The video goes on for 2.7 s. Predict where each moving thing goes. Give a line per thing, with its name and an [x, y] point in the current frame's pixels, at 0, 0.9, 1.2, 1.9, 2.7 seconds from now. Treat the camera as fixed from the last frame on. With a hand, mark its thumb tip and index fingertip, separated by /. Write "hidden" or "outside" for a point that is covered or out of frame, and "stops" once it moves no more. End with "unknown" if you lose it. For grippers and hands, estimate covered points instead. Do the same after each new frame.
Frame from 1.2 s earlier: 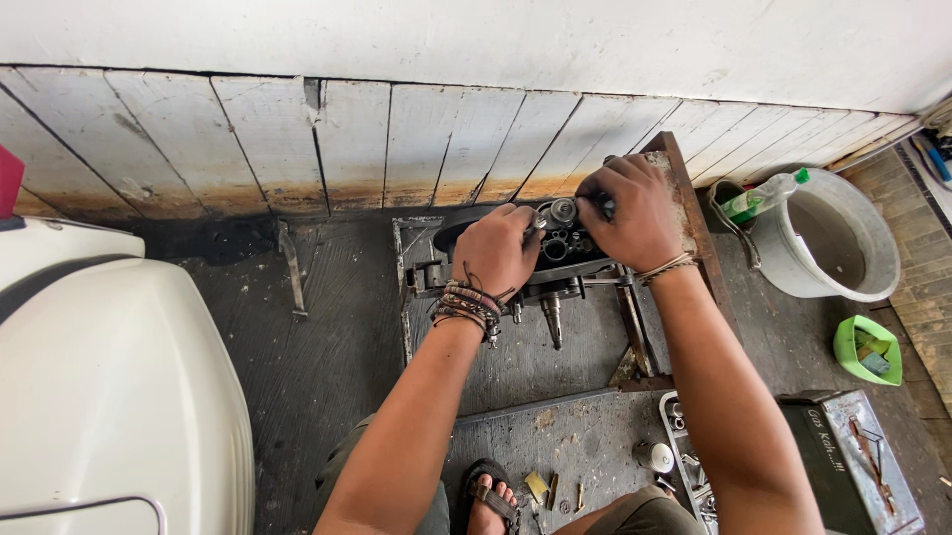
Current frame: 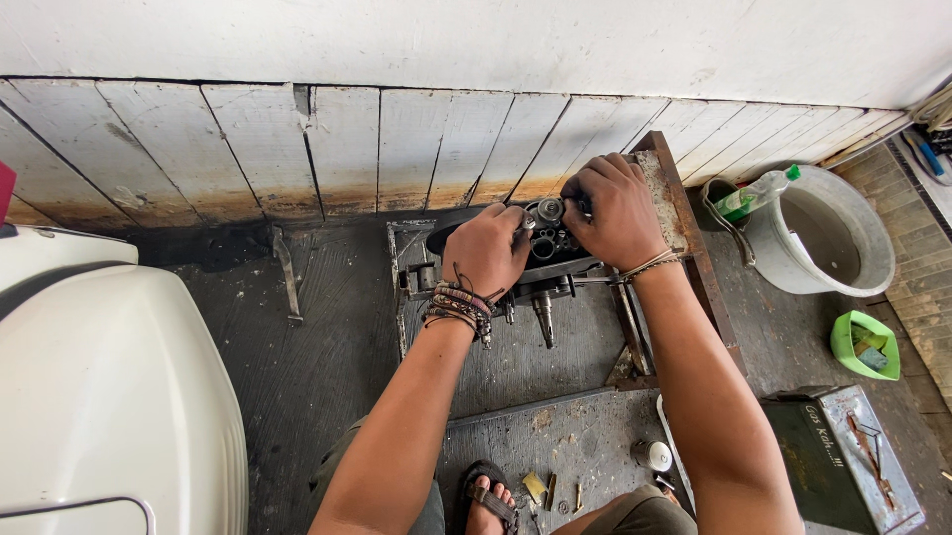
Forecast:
small dark hand tool: [579, 198] [603, 186] [604, 191] [599, 194] [598, 196]
right hand: [569, 205]/[573, 198] [587, 187]/[590, 180] [585, 186]/[590, 183] [578, 191]/[582, 190] [573, 191]/[584, 190]

